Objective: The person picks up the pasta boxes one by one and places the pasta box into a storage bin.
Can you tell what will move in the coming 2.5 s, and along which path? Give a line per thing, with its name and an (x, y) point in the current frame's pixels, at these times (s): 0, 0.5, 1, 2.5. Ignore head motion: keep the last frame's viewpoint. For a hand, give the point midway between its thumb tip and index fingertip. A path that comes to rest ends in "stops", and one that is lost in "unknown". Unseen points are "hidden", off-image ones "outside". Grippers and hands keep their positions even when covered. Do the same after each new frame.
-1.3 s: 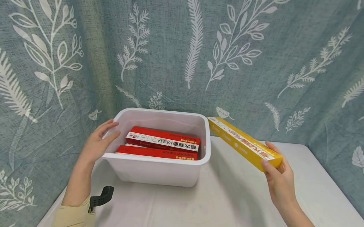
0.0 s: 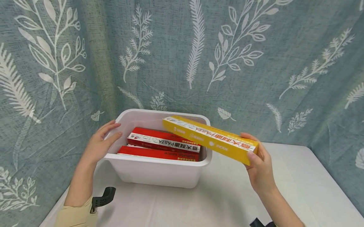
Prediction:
yellow pasta box: (209, 138) (195, 148) (190, 144) (159, 151)
right hand: (234, 140) (222, 139) (218, 132) unknown

